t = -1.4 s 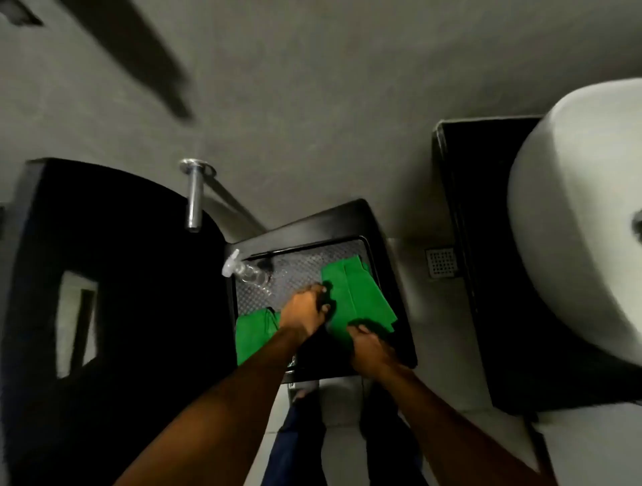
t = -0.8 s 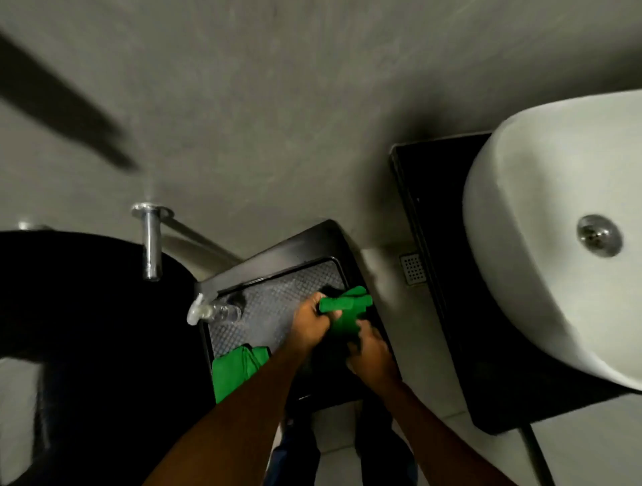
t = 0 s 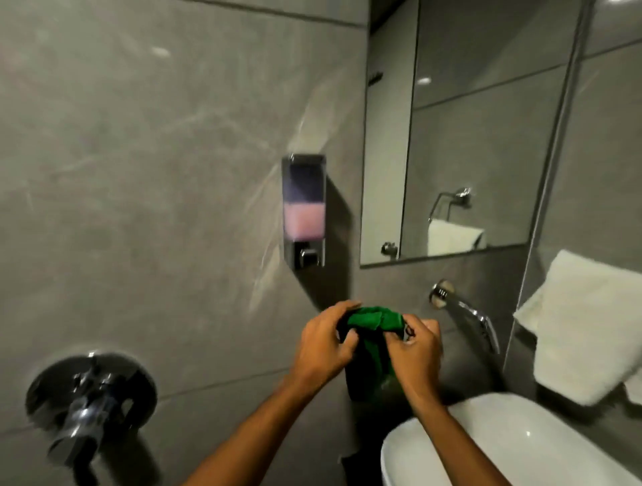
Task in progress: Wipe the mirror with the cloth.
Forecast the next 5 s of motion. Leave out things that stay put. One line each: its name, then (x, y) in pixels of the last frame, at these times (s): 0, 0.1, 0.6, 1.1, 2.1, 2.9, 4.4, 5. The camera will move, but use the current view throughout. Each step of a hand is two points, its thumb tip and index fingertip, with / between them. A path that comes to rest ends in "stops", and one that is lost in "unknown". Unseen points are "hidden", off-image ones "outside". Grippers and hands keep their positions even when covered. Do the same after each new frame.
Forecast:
green cloth: (370, 346) (386, 305) (382, 187) (383, 147) outside outside (550, 62) (526, 191)
left hand: (357, 337)/(360, 305) (377, 292)/(377, 251) (368, 131)/(373, 95) (332, 76)/(321, 45) (343, 41)/outside (344, 41)/outside (357, 68)/(342, 6) (355, 70)/(344, 6)
right hand: (388, 333)/(391, 324) (402, 285)/(404, 276) (402, 162)/(414, 155) (365, 138)/(387, 112) outside outside (546, 38)/(571, 22) (521, 174)/(544, 167)

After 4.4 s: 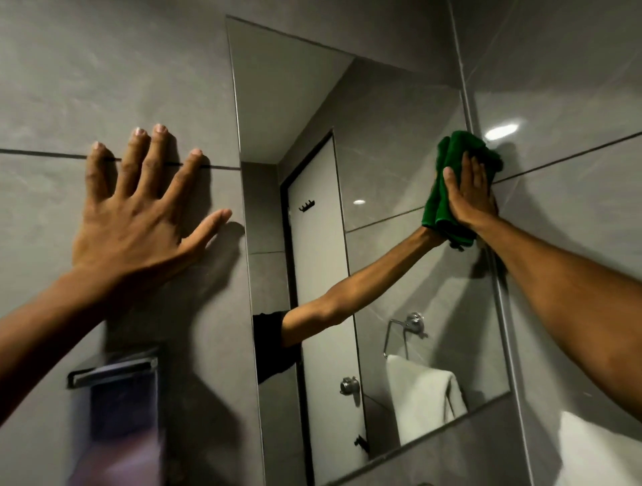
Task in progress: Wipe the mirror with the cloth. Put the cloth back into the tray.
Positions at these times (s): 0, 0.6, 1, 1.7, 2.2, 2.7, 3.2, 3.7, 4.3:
green cloth: (460, 188) (486, 327) (483, 391) (310, 464) (291, 234) (280, 202) (303, 348) hidden hidden
left hand: (222, 213)/(193, 146) (222, 215)/(197, 146) (222, 218)/(191, 150) (216, 203)/(191, 142) (207, 200)/(188, 145) (199, 181)/(190, 151) (278, 307)/(262, 299) outside unknown
right hand: (448, 168)/(466, 154) (474, 308)/(495, 294) (472, 366)/(500, 357) (267, 459)/(299, 405) (251, 227)/(276, 185) (238, 188)/(262, 148) (328, 310)/(339, 284) unknown

